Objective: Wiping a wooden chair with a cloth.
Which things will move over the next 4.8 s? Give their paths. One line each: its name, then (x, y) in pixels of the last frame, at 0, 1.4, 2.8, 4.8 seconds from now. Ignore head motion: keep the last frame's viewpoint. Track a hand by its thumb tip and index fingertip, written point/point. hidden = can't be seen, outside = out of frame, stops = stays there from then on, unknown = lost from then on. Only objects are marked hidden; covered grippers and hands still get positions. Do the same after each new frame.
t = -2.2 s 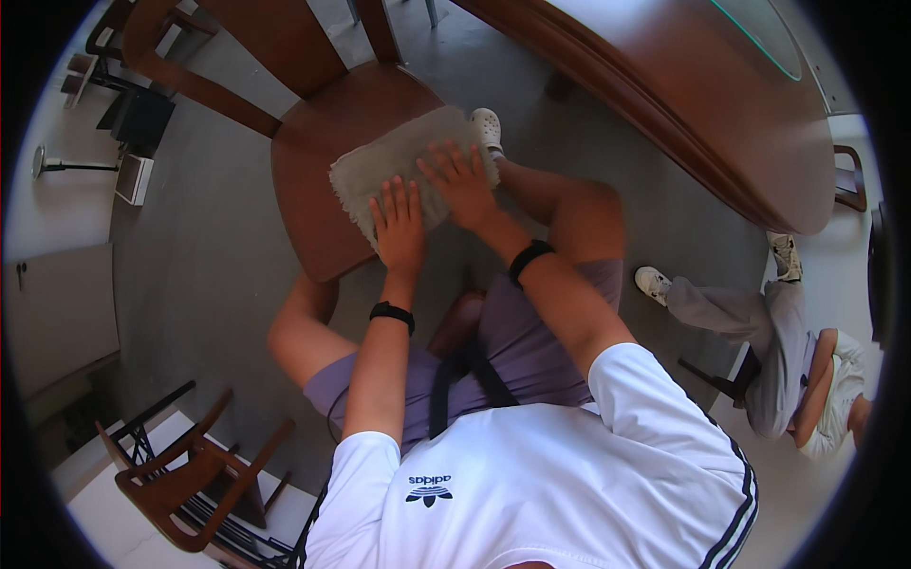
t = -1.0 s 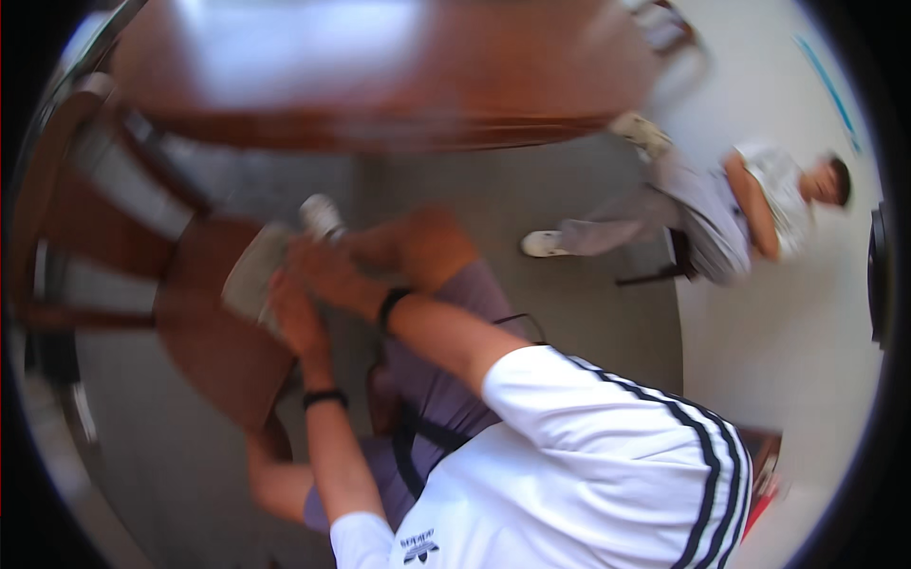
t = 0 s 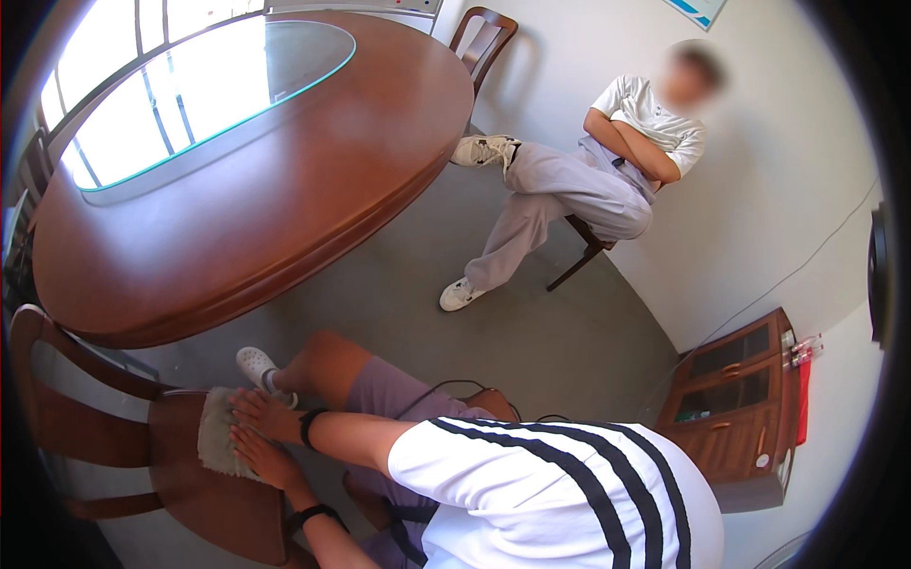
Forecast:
left hand: (266, 439)/(239, 422) (275, 449)/(240, 432) (295, 425)/(241, 413) (263, 463)/(228, 443)
right hand: (253, 425)/(231, 408) (260, 433)/(234, 423) (300, 424)/(236, 402) (450, 406)/(450, 400)

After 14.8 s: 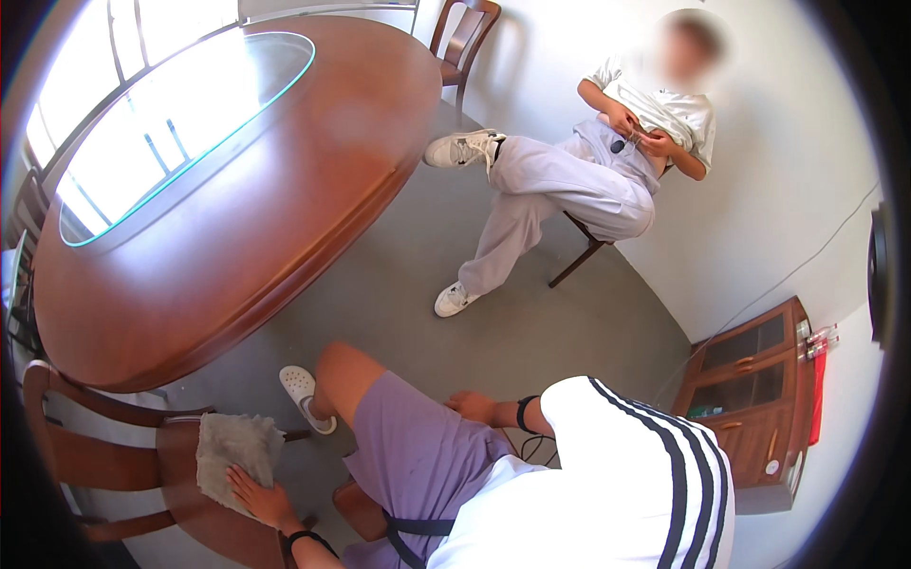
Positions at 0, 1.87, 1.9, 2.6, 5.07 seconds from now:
left hand: (269, 486)/(231, 466) (271, 486)/(230, 467) (270, 486)/(230, 467) (268, 485)/(231, 466) (290, 467)/(247, 455)

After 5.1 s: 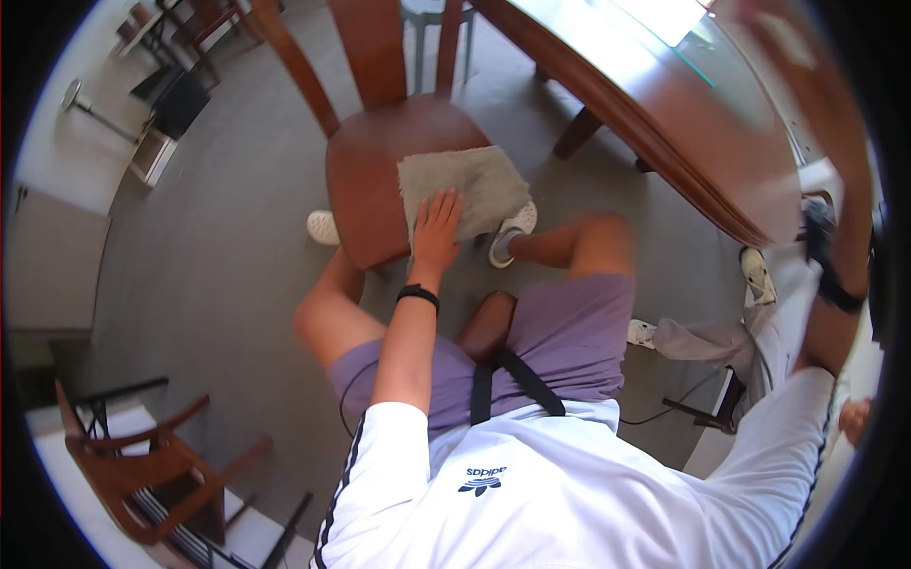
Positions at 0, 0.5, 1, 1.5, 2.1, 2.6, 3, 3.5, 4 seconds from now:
grey-beige cloth: (460, 193) (381, 213) (372, 179) (378, 190) (435, 194) (432, 178) (414, 157) (410, 148) (376, 162)
left hand: (460, 237)/(460, 191) (370, 237)/(351, 216) (352, 182)/(335, 164) (367, 194)/(350, 174) (446, 199)/(427, 176) (433, 177)/(420, 157) (411, 156)/(400, 138) (406, 141)/(400, 119) (356, 158)/(344, 138)
right hand: (734, 13)/outside (390, 241)/(387, 211) (361, 179)/(359, 154) (380, 189)/(385, 160) (457, 195)/(459, 171) (441, 169)/(438, 147) (421, 142)/(418, 124) (412, 131)/(411, 114) (361, 155)/(359, 137)

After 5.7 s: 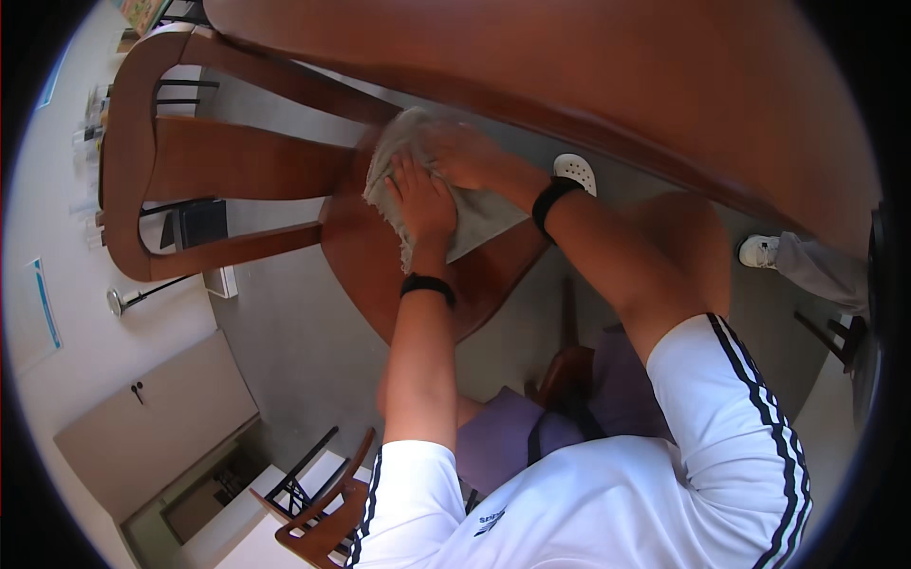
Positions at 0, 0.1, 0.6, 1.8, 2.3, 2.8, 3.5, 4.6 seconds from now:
grey-beige cloth: (438, 182) (427, 178) (414, 186) (410, 232) (379, 226) (406, 262) (453, 256) (394, 205)
left hand: (432, 174)/(409, 149) (419, 165)/(394, 141) (428, 171)/(401, 148) (405, 242)/(379, 224) (351, 232)/(330, 225) (384, 285)/(372, 280) (485, 270)/(456, 264) (385, 212)/(360, 192)
right hand: (434, 163)/(424, 135) (419, 150)/(409, 128) (442, 167)/(444, 142) (419, 238)/(403, 210) (370, 237)/(352, 214) (397, 286)/(379, 261) (479, 256)/(465, 227) (390, 197)/(381, 166)

